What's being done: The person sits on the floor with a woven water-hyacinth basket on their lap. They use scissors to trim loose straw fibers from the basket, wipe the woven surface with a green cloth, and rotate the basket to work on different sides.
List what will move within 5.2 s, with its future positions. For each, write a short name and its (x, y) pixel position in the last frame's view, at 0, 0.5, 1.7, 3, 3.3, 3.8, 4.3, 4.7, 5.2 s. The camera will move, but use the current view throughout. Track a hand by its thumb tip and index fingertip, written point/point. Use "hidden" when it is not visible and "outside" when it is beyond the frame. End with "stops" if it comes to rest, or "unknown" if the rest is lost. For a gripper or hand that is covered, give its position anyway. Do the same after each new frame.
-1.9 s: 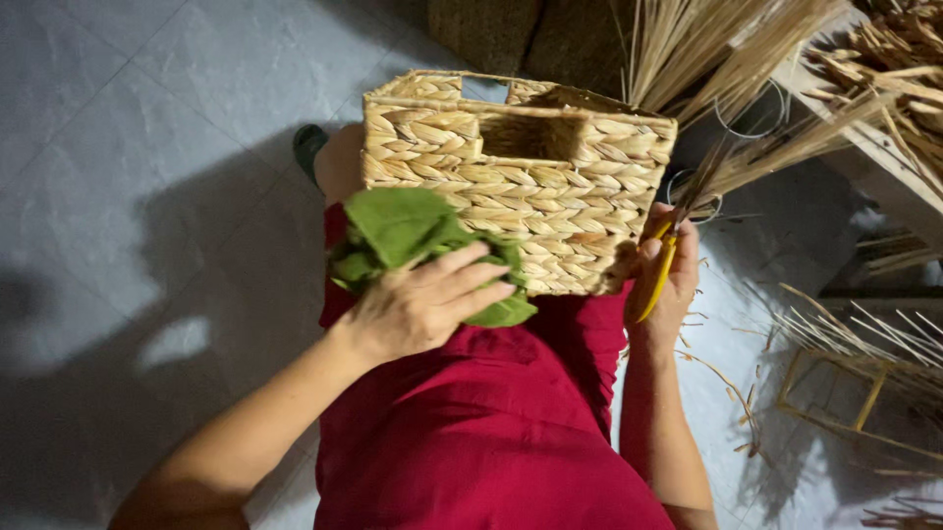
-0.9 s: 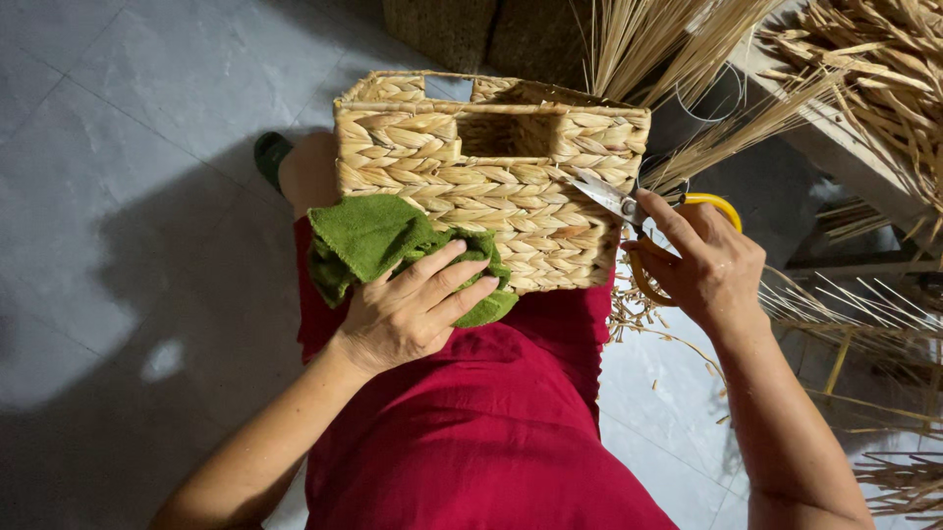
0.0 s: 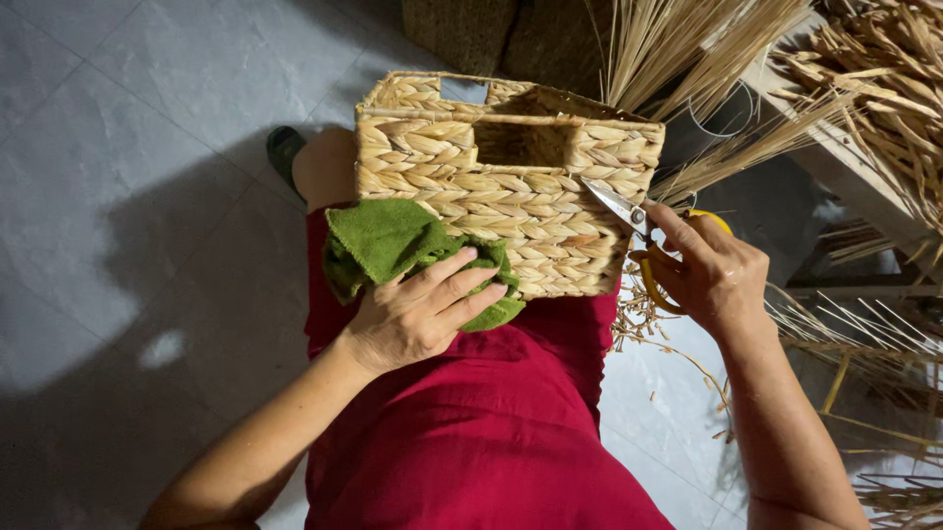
woven water-hyacinth basket: (505, 185) (509, 185) (521, 173) (525, 174) (524, 175) (523, 177) (522, 181) (511, 186) (499, 186)
green cloth: (413, 258) (415, 256) (354, 254) (400, 219) (398, 221) (394, 221) (378, 221) (260, 188) (444, 224)
yellow-handled scissors: (654, 230) (657, 229) (541, 226) (530, 218) (516, 218) (507, 225) (498, 233) (650, 208) (717, 251)
left hand: (458, 300)/(498, 287) (462, 301)/(499, 285) (340, 270)/(366, 225) (411, 199)/(397, 201) (416, 211)/(401, 210) (412, 208)/(397, 207) (393, 199)/(380, 202) (184, 187)/(222, 135) (481, 267)/(495, 216)
right hand: (647, 249)/(649, 205) (646, 248)/(652, 204) (557, 259)/(529, 203) (543, 252)/(514, 195) (527, 253)/(502, 192) (517, 262)/(493, 196) (513, 267)/(489, 208) (609, 221)/(662, 176) (696, 253)/(724, 220)

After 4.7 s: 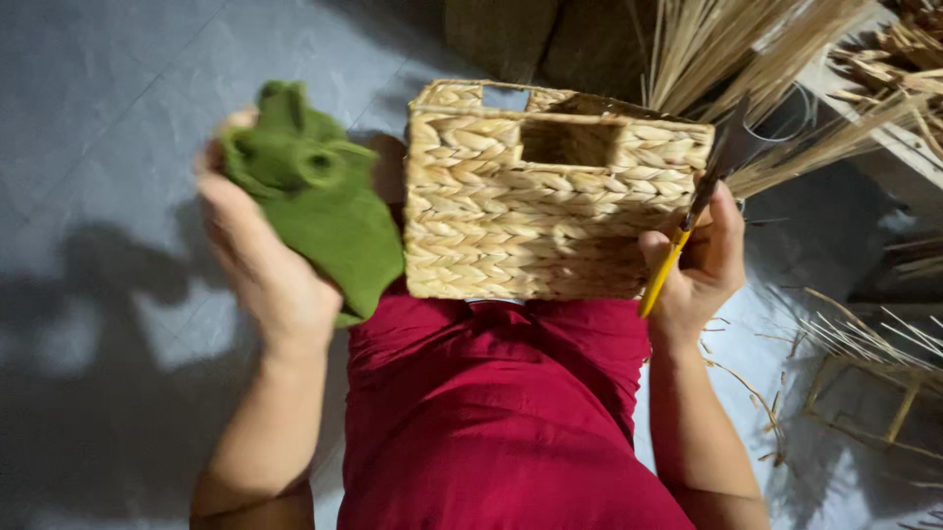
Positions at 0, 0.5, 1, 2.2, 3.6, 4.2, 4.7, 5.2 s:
woven water-hyacinth basket: (548, 191) (537, 191) (550, 179) (541, 178) (539, 177) (532, 185) stops
green cloth: (312, 191) (481, 228) (568, 220) (604, 209) (610, 218) (462, 197) (637, 215) (475, 254)
yellow-handled scissors: (693, 215) (765, 261) (775, 246) (693, 207) (693, 199) (679, 206) (704, 200) (684, 209)
left hand: (247, 190)/(281, 143) (516, 271)/(532, 221) (597, 278)/(631, 242) (647, 256)/(671, 246) (625, 242)/(648, 229) (454, 187)/(485, 153) (681, 245)/(718, 224) (472, 284)/(491, 277)
right hand: (649, 227)/(707, 182) (741, 262)/(774, 228) (767, 244)/(786, 216) (680, 212)/(672, 189) (686, 207)/(670, 187) (680, 202)/(662, 180) (671, 210)/(654, 182) (683, 204)/(662, 178)

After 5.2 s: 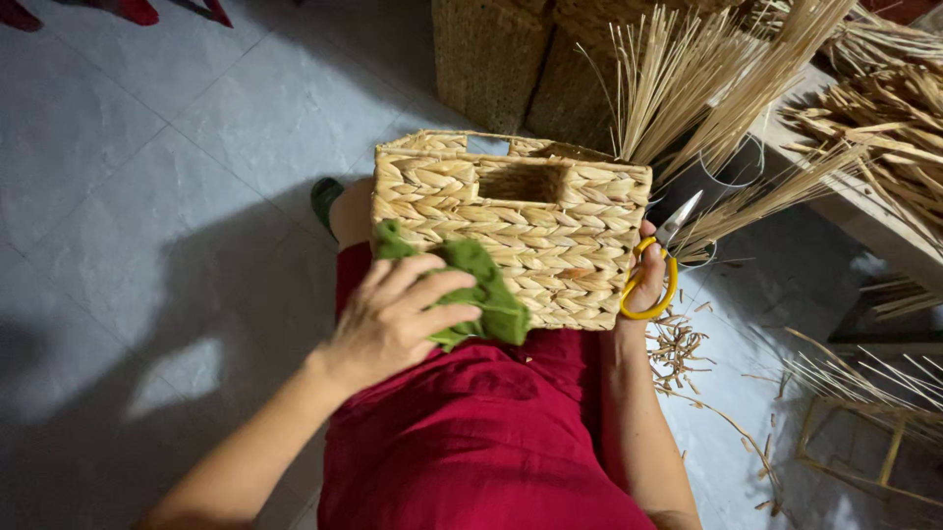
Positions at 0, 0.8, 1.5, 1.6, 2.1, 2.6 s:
woven water-hyacinth basket: (510, 230) (544, 229) (514, 230) (518, 229) (508, 234) (502, 229)
green cloth: (457, 289) (623, 280) (438, 247) (447, 244) (560, 294) (411, 224)
yellow-handled scissors: (659, 249) (698, 231) (659, 249) (662, 248) (666, 247) (654, 249)
left hand: (454, 318)/(472, 311) (666, 322)/(707, 296) (433, 267)/(449, 246) (476, 262)/(495, 238) (624, 328)/(651, 311) (383, 246)/(415, 218)
right hand: (658, 245)/(637, 221) (626, 263)/(659, 255) (658, 248)/(638, 222) (661, 244)/(640, 215) (660, 253)/(655, 230) (654, 247)/(635, 222)

